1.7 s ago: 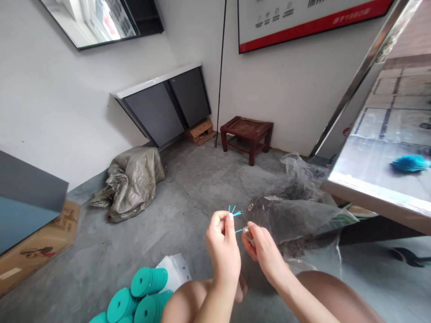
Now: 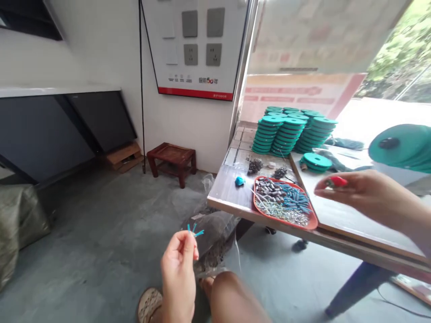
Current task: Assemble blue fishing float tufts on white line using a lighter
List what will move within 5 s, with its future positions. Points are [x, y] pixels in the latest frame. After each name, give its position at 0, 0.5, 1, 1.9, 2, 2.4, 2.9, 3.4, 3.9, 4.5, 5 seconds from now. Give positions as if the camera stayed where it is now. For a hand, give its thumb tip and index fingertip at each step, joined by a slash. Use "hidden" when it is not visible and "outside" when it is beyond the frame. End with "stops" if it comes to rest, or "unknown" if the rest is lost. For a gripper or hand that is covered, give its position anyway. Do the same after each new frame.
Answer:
clear lighter with red button: [335, 183] [356, 210] [186, 245] [185, 243] [180, 250] [180, 265] [180, 257] [179, 254] [180, 253] [178, 255] [178, 256]
small bunch of blue tufts: [194, 232] [207, 229] [160, 242] [172, 257] [171, 267] [172, 295] [159, 260] [159, 260] [159, 259] [155, 261] [157, 262]
left hand: [191, 234]/[193, 247] [206, 230]/[209, 242] [162, 245]/[168, 255] [166, 255]/[167, 275] [165, 263]/[166, 285] [167, 293]/[169, 307] [161, 265]/[174, 261] [160, 261]/[167, 278] [162, 258]/[170, 275] [154, 262]/[161, 279] [155, 264]/[161, 279]
right hand: [316, 173]/[301, 193] [296, 206]/[296, 203] [162, 246]/[166, 248] [171, 242]/[168, 259] [166, 253]/[169, 279] [167, 295]/[174, 300] [158, 263]/[160, 275] [158, 260]/[158, 266] [157, 259]/[161, 262] [155, 263]/[158, 263] [156, 264]/[161, 268]

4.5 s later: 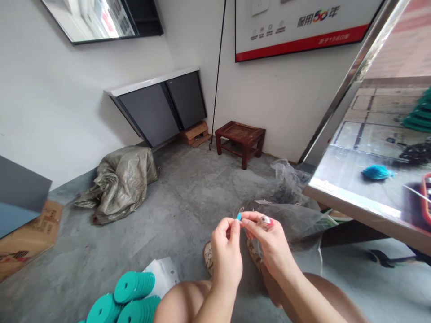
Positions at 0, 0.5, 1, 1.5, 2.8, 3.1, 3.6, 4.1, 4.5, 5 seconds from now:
small bunch of blue tufts: [239, 217] [241, 219] [248, 224] [239, 217] [238, 219] [250, 226] [235, 219] [240, 221] [246, 223] [234, 219]
left hand: [239, 217]/[243, 234] [239, 220]/[243, 234] [241, 228]/[248, 242] [236, 219]/[242, 235] [234, 220]/[240, 236] [243, 226]/[250, 242] [235, 219]/[240, 234] [236, 224]/[242, 237] [240, 223]/[246, 239] [232, 219]/[238, 235]
right hand: [241, 220]/[240, 220] [241, 220]/[243, 225] [246, 221]/[249, 223] [238, 217]/[237, 221] [237, 219]/[235, 222] [244, 216]/[245, 220] [236, 218]/[234, 222] [238, 220]/[241, 225] [246, 212]/[247, 218] [236, 219]/[236, 225]

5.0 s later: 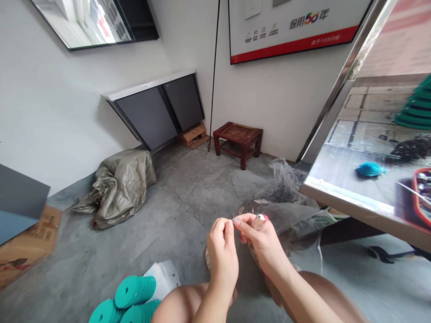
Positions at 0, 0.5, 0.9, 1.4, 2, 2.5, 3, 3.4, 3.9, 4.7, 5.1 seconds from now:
clear lighter with red button: [259, 222] [259, 223] [259, 223] [259, 229] [258, 227] [257, 214] [257, 214] [258, 215] [256, 217] [253, 220] [250, 220]
small bunch of blue tufts: [232, 220] [231, 218] [229, 218] [228, 217] [228, 217] [237, 224] [238, 225] [236, 223] [232, 220] [224, 219] [223, 220]
left hand: [231, 220]/[237, 236] [227, 219]/[233, 233] [223, 219]/[230, 233] [224, 219]/[230, 230] [224, 219]/[230, 229] [236, 224]/[242, 239] [234, 223]/[240, 240] [232, 222]/[237, 237] [227, 221]/[233, 234] [221, 220]/[226, 235] [219, 220]/[225, 235]
right hand: [234, 220]/[235, 226] [232, 221]/[232, 225] [231, 224]/[233, 222] [230, 223]/[233, 230] [231, 221]/[232, 229] [235, 214]/[238, 222] [236, 215]/[239, 223] [238, 215]/[241, 225] [234, 218]/[236, 227] [228, 221]/[231, 227] [226, 221]/[230, 228]

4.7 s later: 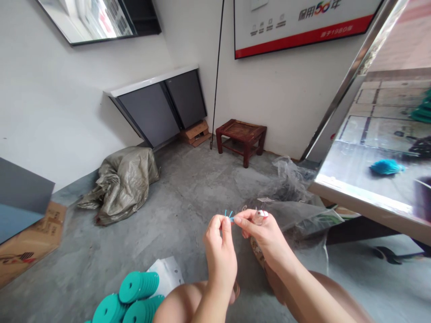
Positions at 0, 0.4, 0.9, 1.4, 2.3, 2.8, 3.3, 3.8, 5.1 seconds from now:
clear lighter with red button: [260, 217] [257, 218] [257, 217] [256, 217] [254, 217] [257, 214] [256, 216] [239, 230] [238, 228]
small bunch of blue tufts: [230, 216] [228, 217] [231, 216] [229, 216] [234, 220] [239, 222] [226, 218] [223, 218] [226, 222]
left hand: [226, 217]/[231, 233] [225, 217]/[230, 232] [228, 220]/[234, 233] [226, 218]/[232, 232] [229, 222]/[237, 237] [232, 225]/[239, 239] [223, 219]/[229, 232] [218, 218]/[223, 231] [222, 219]/[226, 235]
right hand: [235, 218]/[236, 225] [232, 218]/[235, 225] [234, 217]/[236, 223] [232, 217]/[234, 223] [235, 220]/[240, 226] [239, 218]/[245, 224] [234, 216]/[234, 219] [236, 213]/[240, 242] [235, 214]/[241, 240]

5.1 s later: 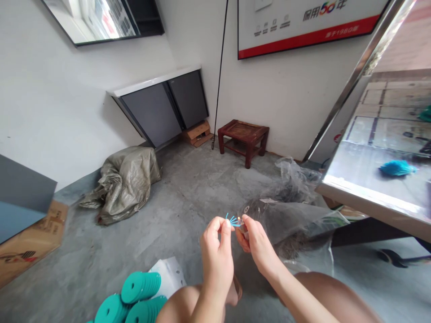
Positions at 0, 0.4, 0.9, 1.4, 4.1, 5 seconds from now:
clear lighter with red button: [244, 229] [244, 228] [244, 226] [243, 227] hidden [279, 202]
thick bundle of blue tufts: [397, 168] [397, 168] [397, 168] [397, 168] outside [256, 209]
left hand: [228, 219]/[232, 235] [229, 220]/[231, 236] [230, 222]/[231, 239] [231, 224]/[230, 241] [419, 141]/[422, 139] [254, 212]/[262, 211]

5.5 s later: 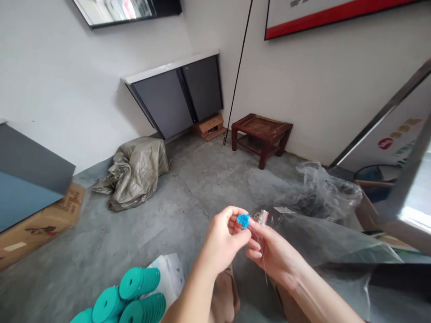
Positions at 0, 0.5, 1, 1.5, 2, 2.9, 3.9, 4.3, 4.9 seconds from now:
clear lighter with red button: [262, 219] [264, 211] [273, 209] [266, 219] [263, 216] [250, 222] [247, 225] [246, 224] [251, 221]
thick bundle of blue tufts: [243, 221] [248, 216] [243, 217] [242, 218] [239, 217] [234, 218] [234, 217] [234, 217] [230, 215]
left hand: [247, 234]/[248, 220] [249, 223]/[248, 214] [249, 222]/[243, 224] [247, 224]/[242, 227] [241, 224]/[238, 226] [229, 222]/[230, 225] stops
right hand: [248, 220]/[243, 226] [251, 215]/[251, 216] [253, 209]/[253, 213] [248, 215]/[246, 221] [246, 213]/[246, 221] [247, 210]/[255, 234] [245, 213]/[253, 236] [244, 213]/[252, 237] [251, 205]/[244, 225]

